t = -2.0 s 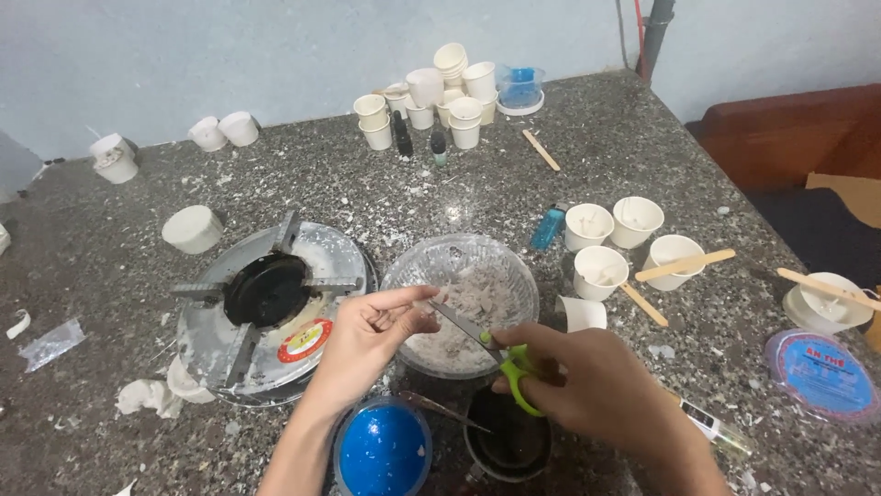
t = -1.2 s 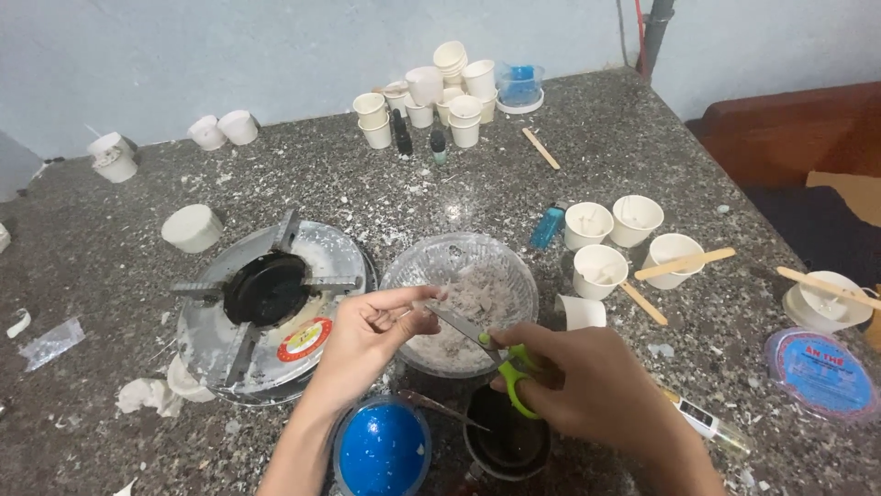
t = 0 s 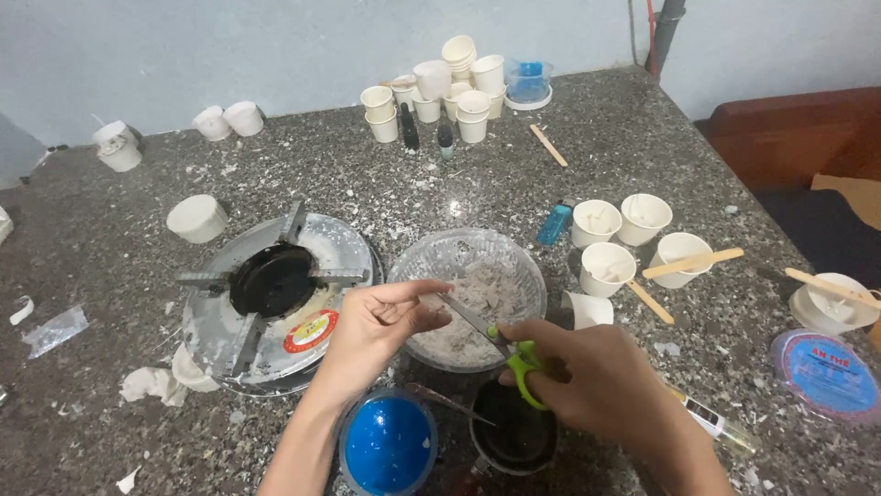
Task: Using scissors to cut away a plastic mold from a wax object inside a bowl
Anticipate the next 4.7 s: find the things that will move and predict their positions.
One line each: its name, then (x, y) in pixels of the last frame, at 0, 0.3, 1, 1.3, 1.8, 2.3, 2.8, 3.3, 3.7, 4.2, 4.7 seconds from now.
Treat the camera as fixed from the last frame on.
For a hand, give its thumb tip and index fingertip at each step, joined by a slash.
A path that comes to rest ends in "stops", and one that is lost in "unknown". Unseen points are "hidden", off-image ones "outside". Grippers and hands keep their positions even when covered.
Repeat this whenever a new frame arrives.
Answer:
right hand: (515, 375)/(505, 339) (507, 387)/(501, 344) (505, 382)/(501, 342) (508, 387)/(500, 340) (514, 383)/(499, 334) (529, 375)/(504, 332) (508, 388)/(496, 335) (508, 388)/(498, 335) (503, 396)/(496, 335) (509, 387)/(492, 331) (521, 378)/(495, 330)

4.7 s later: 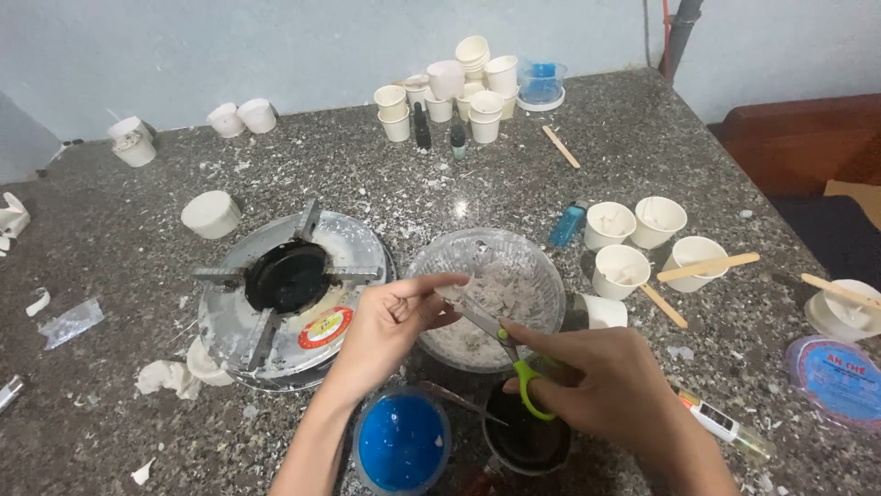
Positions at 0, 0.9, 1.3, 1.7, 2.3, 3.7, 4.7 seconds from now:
right hand: (533, 379)/(508, 330) (530, 380)/(506, 329) (519, 373)/(503, 327) (518, 376)/(502, 325) (511, 379)/(499, 332) (520, 386)/(505, 335) (537, 377)/(507, 331)

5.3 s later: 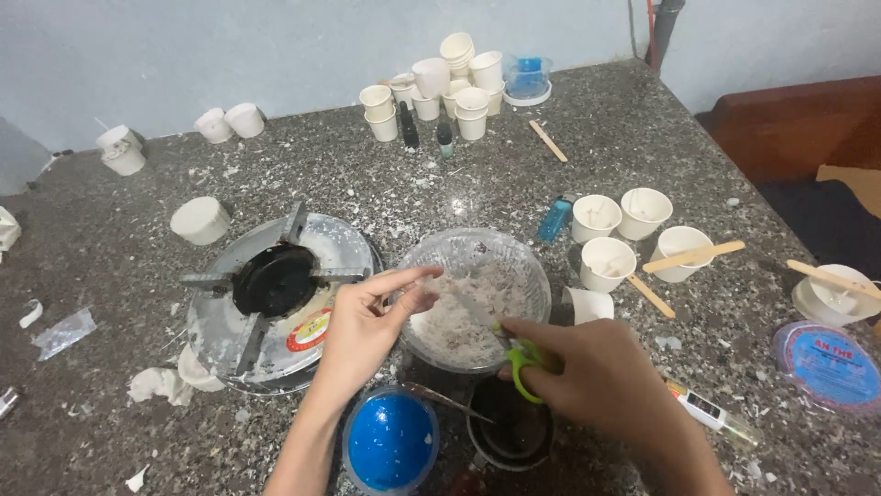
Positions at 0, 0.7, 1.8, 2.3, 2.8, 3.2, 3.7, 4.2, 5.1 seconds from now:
left hand: (426, 286)/(441, 272) (434, 295)/(444, 280) (439, 289)/(445, 282) (420, 283)/(428, 263) (427, 296)/(438, 266) (433, 295)/(445, 271) (436, 293)/(443, 275) (433, 294)/(438, 275) (449, 305)/(454, 273)
right hand: (515, 370)/(504, 327) (497, 379)/(488, 319) (504, 373)/(488, 324) (508, 366)/(494, 317) (502, 368)/(486, 313) (499, 374)/(486, 321) (504, 370)/(484, 323) (514, 364)/(486, 321) (495, 380)/(485, 328)

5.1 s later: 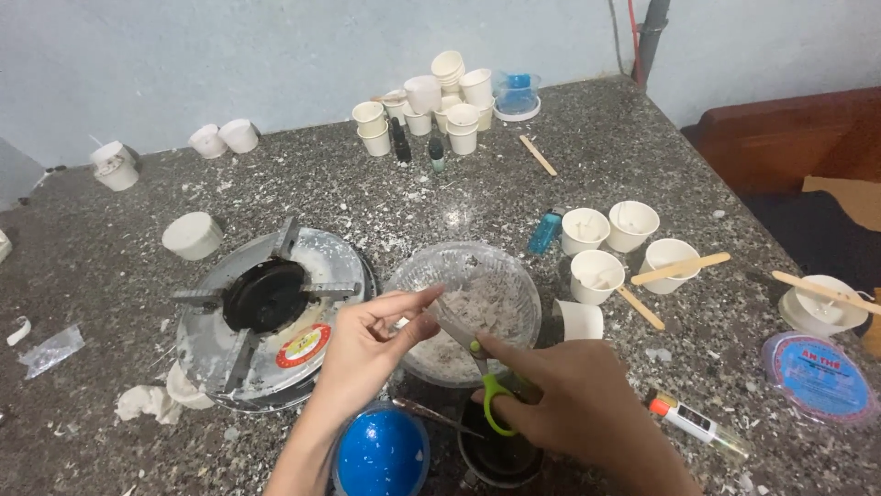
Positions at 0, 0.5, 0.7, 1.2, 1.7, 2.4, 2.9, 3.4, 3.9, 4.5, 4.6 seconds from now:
right hand: (487, 394)/(476, 342) (494, 388)/(477, 341) (495, 390)/(477, 341) (501, 387)/(481, 341) (494, 390)/(485, 338) (494, 396)/(481, 343) (494, 394)/(483, 341) (494, 395)/(482, 341) (500, 391)/(484, 343) (516, 387)/(495, 338) (513, 383)/(495, 339)

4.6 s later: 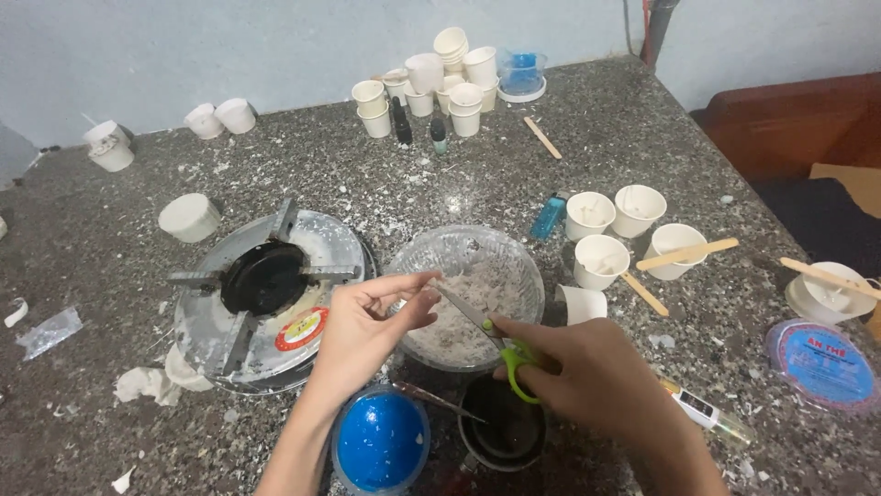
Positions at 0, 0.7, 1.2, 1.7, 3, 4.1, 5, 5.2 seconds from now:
left hand: (435, 296)/(441, 275) (434, 298)/(442, 278) (427, 293)/(437, 273) (419, 285)/(426, 266) (425, 286)/(432, 267) (417, 285)/(424, 276) (429, 291)/(435, 269) (428, 291)/(434, 272)
right hand: (515, 368)/(497, 323) (496, 373)/(487, 328) (515, 366)/(493, 320) (515, 364)/(494, 317) (499, 372)/(489, 325) (503, 377)/(484, 334) (494, 373)/(482, 322) (500, 370)/(482, 317)

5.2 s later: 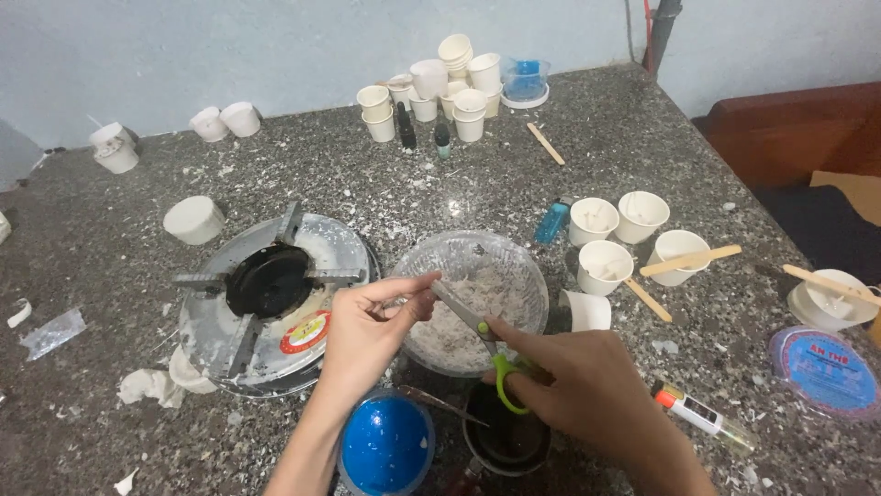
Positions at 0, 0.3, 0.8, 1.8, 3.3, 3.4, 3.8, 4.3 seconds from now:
green-handled scissors: (489, 336) (490, 337) (504, 328) (518, 298) (491, 306) stops
left hand: (432, 295)/(438, 277) (432, 297)/(438, 279) (439, 297)/(444, 279) (435, 297)/(440, 277) (420, 290)/(425, 263) stops
right hand: (503, 375)/(486, 322) (510, 373)/(490, 322) (526, 359)/(495, 325) (543, 341)/(512, 280) (520, 337)/(503, 306) stops

